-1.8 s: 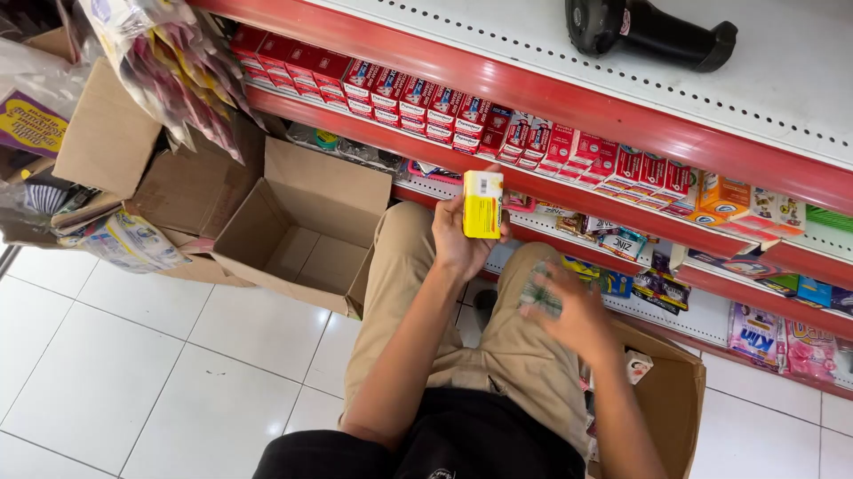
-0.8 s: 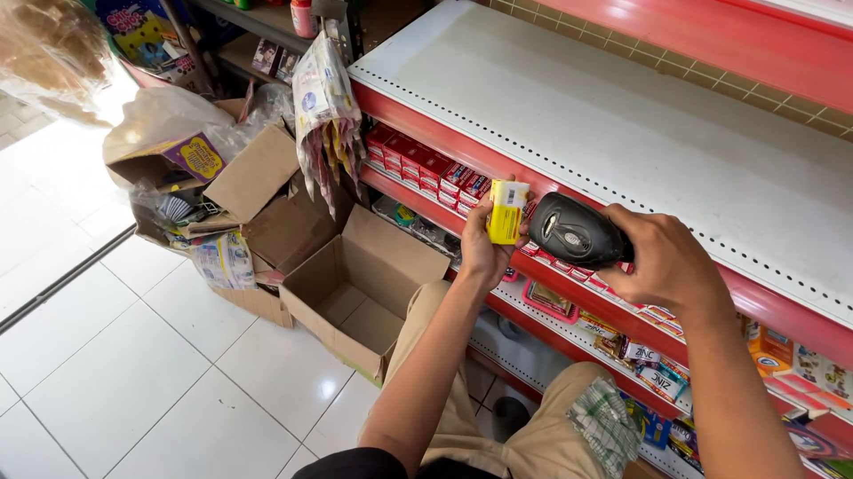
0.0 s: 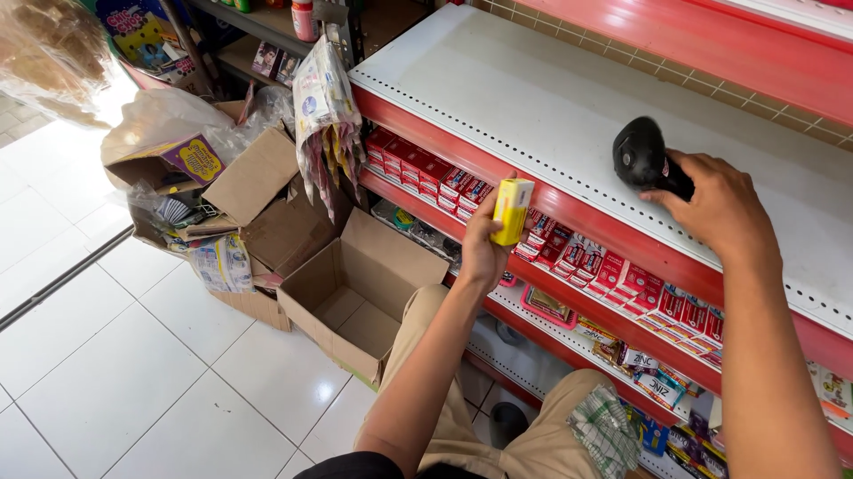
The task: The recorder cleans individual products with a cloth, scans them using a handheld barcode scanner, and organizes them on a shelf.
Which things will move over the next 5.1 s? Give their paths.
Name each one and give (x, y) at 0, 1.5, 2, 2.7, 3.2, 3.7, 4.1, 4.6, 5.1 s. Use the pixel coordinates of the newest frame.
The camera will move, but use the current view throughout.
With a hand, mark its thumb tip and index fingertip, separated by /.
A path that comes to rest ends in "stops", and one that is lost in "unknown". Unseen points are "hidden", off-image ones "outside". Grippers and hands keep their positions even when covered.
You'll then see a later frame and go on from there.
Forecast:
yellow wrapped soap bar: (510, 212) outside outside outside outside outside outside outside outside
black handheld barcode scanner: (650, 160) (626, 159) stops
left hand: (498, 224)/(512, 176) outside outside outside outside outside outside outside outside
right hand: (639, 197)/(663, 153) outside outside outside outside outside outside outside outside

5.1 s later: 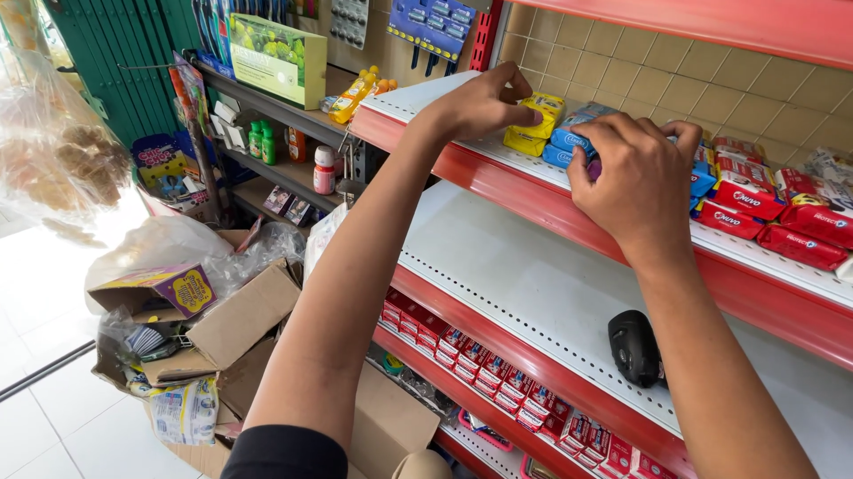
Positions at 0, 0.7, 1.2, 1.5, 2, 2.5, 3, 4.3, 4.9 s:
left hand: (536, 121)/(523, 91) (535, 132)/(544, 94) unknown
right hand: (577, 146)/(578, 141) (592, 146)/(581, 139) (681, 437)/(684, 437) outside outside outside outside outside outside

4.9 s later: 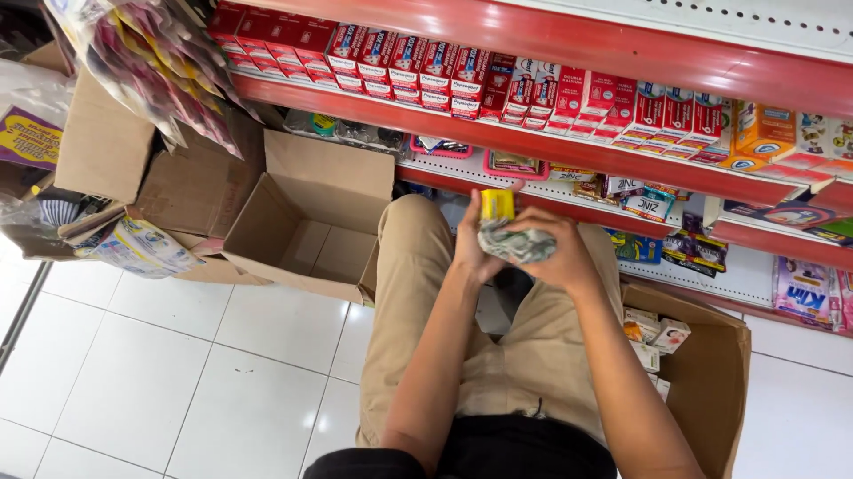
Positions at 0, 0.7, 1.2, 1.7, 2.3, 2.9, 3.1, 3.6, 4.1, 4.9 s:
yellow wrapped soap bar: (497, 208) (490, 228) (478, 204) (503, 234) (514, 121) outside outside outside outside outside
green and white checked cloth: (516, 242) (531, 212) (518, 237) (541, 226) (573, 311) (573, 311) (573, 311) (573, 311) (573, 311) hidden
left hand: (478, 190)/(522, 186) (473, 207)/(493, 199) (447, 198)/(485, 185) (515, 239)/(504, 223) (475, 96)/(504, 69) outside outside outside outside outside
right hand: (511, 249)/(508, 223) (515, 225)/(521, 209) (508, 237)/(519, 218) (528, 223)/(540, 201) (599, 145)/(610, 110) outside (571, 5)/outside outside outside outside

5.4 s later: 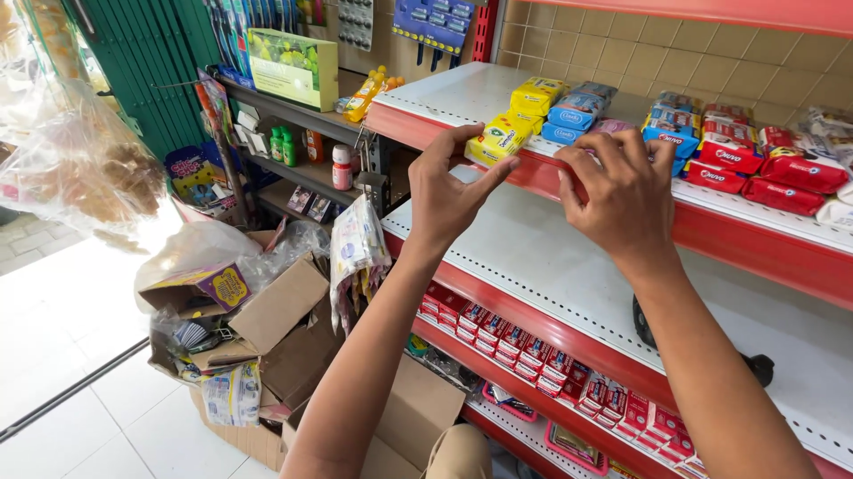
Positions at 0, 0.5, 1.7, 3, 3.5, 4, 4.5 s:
yellow wrapped soap bar: (500, 138) (501, 171) (505, 129) (512, 113) (518, 114) hidden hidden
left hand: (515, 160)/(478, 126) (484, 132)/(498, 126) (503, 159)/(494, 114) (518, 123)/(500, 100) (524, 123)/(509, 96) outside outside
right hand: (565, 172)/(567, 158) (519, 206)/(523, 151) (557, 138)/(558, 108) (552, 132)/(558, 103) (558, 135)/(566, 102) outside outside

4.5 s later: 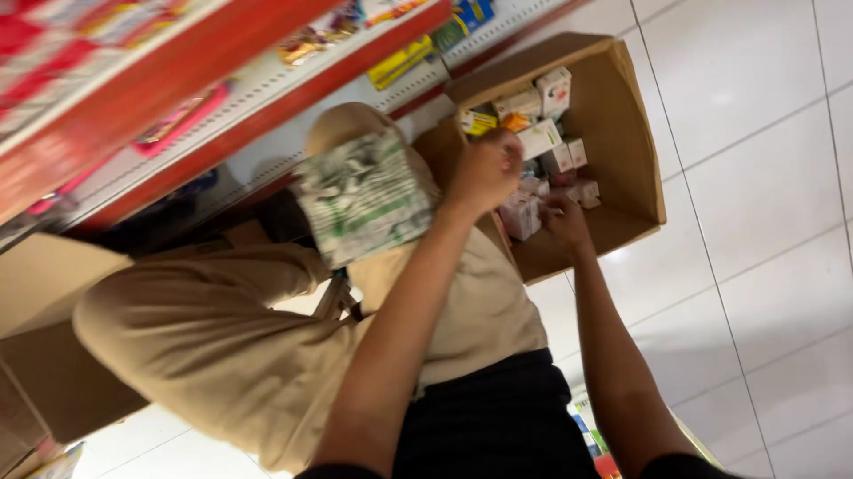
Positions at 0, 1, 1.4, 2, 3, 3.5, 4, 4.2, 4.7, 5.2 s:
yellow wrapped soap bar: (477, 122) (523, 99) (738, 86) (155, 359) outside (31, 453) outside outside (76, 371) outside
green and white checked cloth: (361, 198) (361, 198) (361, 198) (416, 191) (341, 210) (354, 172) (340, 219) (324, 190) (317, 218) (308, 186)
left hand: (515, 160)/(521, 154) (514, 117)/(509, 86) (521, 128)/(551, 133) (293, 211)/(311, 158) (284, 166)/(287, 129) (305, 152)/(327, 126) (280, 157)/(304, 126) (277, 166)/(319, 136) (274, 169)/(308, 145) (265, 216)/(263, 186)
right hand: (541, 209)/(541, 196) (479, 129)/(499, 109) (528, 197)/(556, 135) (437, 216)/(431, 176) (352, 247)/(334, 178) (343, 189)/(340, 149) (330, 227)/(332, 200) (331, 209)/(320, 172) (328, 231)/(312, 202) (308, 195)/(317, 169)

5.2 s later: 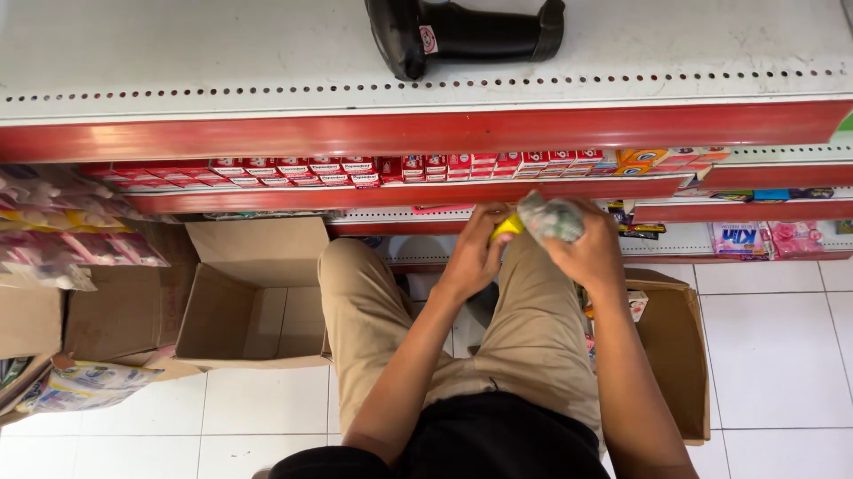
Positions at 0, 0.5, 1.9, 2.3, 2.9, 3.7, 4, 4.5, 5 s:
yellow wrapped soap bar: (508, 225) (489, 231) outside outside outside (271, 40) (198, 53) hidden hidden
black handheld barcode scanner: (450, 33) (450, 33) (404, 11) outside (411, 20) outside stops
green and white checked cloth: (550, 218) (554, 217) (523, 293) (523, 293) (523, 293) (523, 293) (523, 293) hidden hidden
left hand: (504, 223)/(504, 208) (487, 226)/(495, 207) outside outside outside (304, 74)/(213, 47) (247, 138)/(108, 70) unknown
right hand: (537, 225)/(551, 214) (541, 225)/(553, 208) (432, 55)/outside (444, 49)/outside (440, 60)/(436, 2) (418, 60)/outside (275, 80)/outside unknown

